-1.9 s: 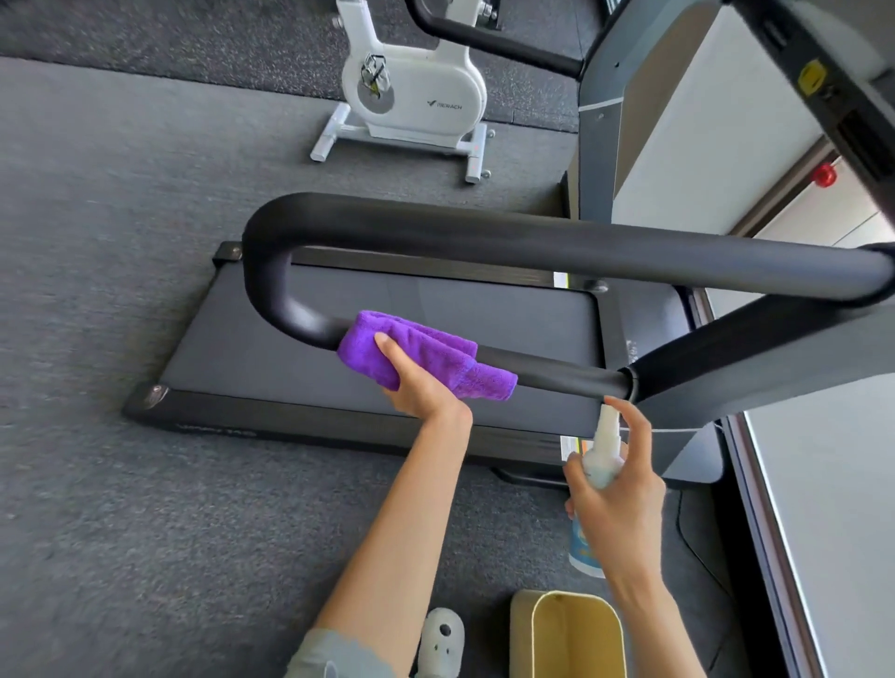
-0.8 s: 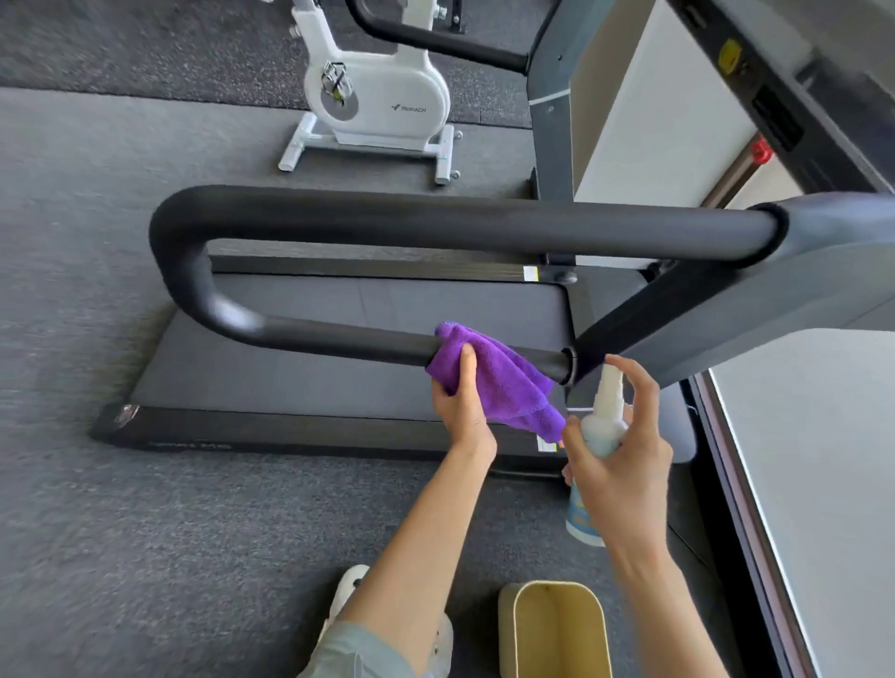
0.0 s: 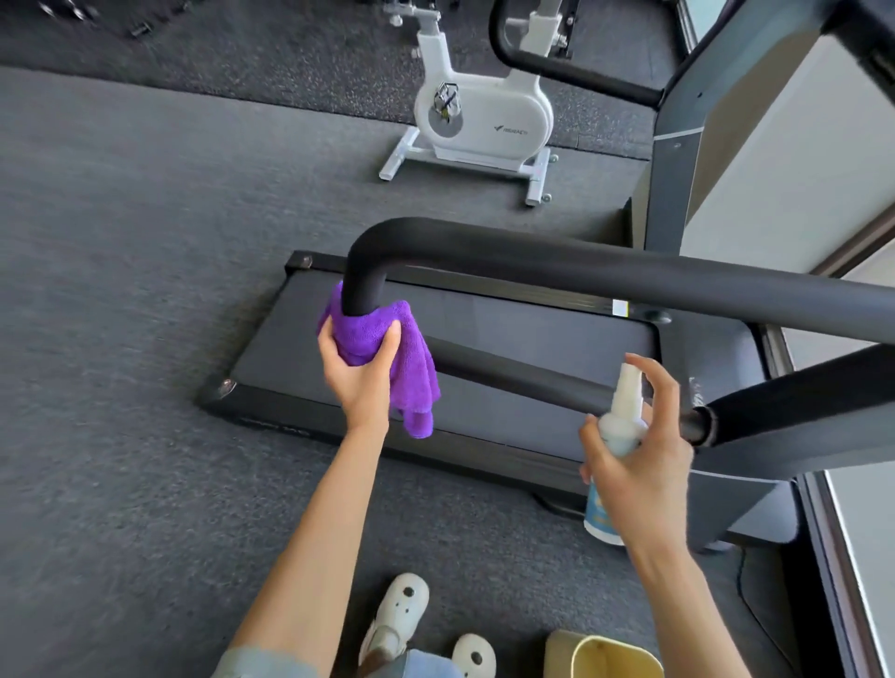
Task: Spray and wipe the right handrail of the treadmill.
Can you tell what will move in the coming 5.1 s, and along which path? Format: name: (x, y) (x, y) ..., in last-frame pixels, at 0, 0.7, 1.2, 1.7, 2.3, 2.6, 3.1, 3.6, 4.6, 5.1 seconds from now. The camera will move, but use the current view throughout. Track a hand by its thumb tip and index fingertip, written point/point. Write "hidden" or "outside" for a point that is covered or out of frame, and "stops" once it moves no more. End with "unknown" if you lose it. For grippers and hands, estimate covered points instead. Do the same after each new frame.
purple towel: (387, 352) (373, 251) (440, 246) (507, 263) (773, 307) (880, 325) (608, 271) (462, 256) (854, 305) (520, 259)
white and blue spray bottle: (615, 452) (588, 443) (645, 449) (680, 458) (806, 533) (857, 546) (748, 489) (679, 442) outside (743, 457)
left hand: (397, 322)/(350, 307) (417, 288)/(403, 201) (496, 291)/(497, 216) (602, 310)/(587, 237) (888, 360)/(839, 279) outside (672, 334)/(677, 243) (551, 302)/(546, 240) outside/(851, 364) (610, 288)/(573, 253)
right hand: (586, 422)/(624, 363) (562, 414)/(599, 354) (613, 410)/(668, 350) (644, 418)/(708, 359) (762, 485)/(858, 437) (816, 494)/outside (706, 444)/(796, 389) (645, 401)/(721, 336) (832, 521)/outside (688, 412)/(790, 356)

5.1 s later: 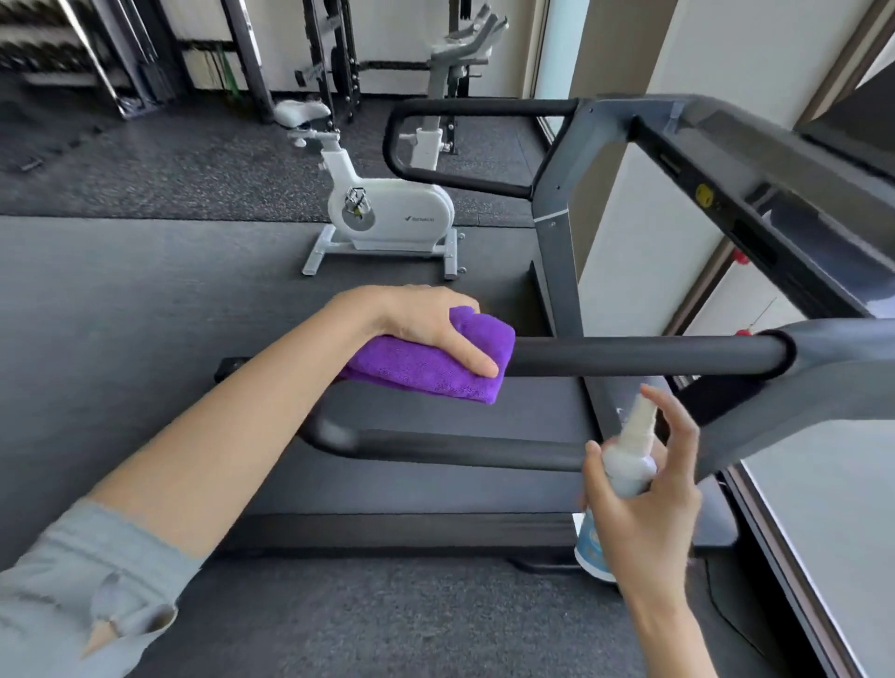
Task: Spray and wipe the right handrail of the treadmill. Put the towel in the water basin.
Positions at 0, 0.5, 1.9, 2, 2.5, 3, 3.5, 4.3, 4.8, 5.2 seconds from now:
purple towel: (434, 361) (346, 350) (312, 371) (312, 373) (316, 430) (382, 433) (439, 436) (498, 443) (413, 442) (568, 477)
white and blue spray bottle: (622, 482) (552, 473) (584, 482) (569, 482) (616, 515) (654, 530) (663, 532) (732, 566) (690, 606) (786, 608)
left hand: (502, 373)/(473, 346) (412, 388)/(399, 320) (361, 401)/(328, 320) (361, 394)/(303, 327) (355, 404)/(269, 416) (416, 424)/(384, 415) (504, 422)/(465, 408) (538, 459)/(515, 430) (455, 451)/(425, 426) (633, 482)/(601, 430)
right hand: (583, 455)/(627, 402) (517, 445)/(553, 389) (548, 455)/(583, 398) (533, 454)/(566, 397) (576, 491)/(611, 438) (610, 506)/(648, 449) (623, 508)/(661, 455) (691, 530)/(743, 483) (655, 563)/(712, 516) (750, 545)/(851, 503)

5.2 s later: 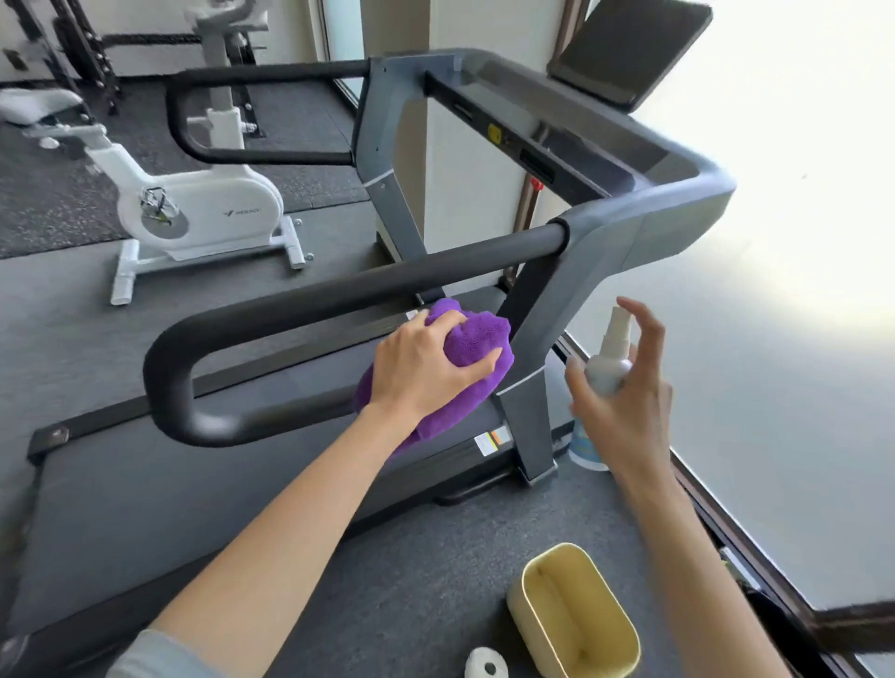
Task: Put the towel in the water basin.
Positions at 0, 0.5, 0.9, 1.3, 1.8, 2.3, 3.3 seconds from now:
purple towel: (450, 369) (577, 196) (563, 147) (558, 133) (609, 69) outside (636, 610)
white and blue spray bottle: (603, 389) (707, 226) (670, 128) (648, 139) (648, 144) (648, 144) hidden
left hand: (496, 352)/(466, 325) (654, 159)/(603, 144) (624, 111)/(585, 106) (612, 101)/(576, 101) (688, 3)/(660, 4) outside (649, 568)/(639, 542)
right hand: (574, 358)/(617, 303) (687, 214)/(745, 136) (647, 126)/(721, 58) (623, 142)/(685, 83) (639, 73)/(684, 24) outside (700, 646)/(700, 631)

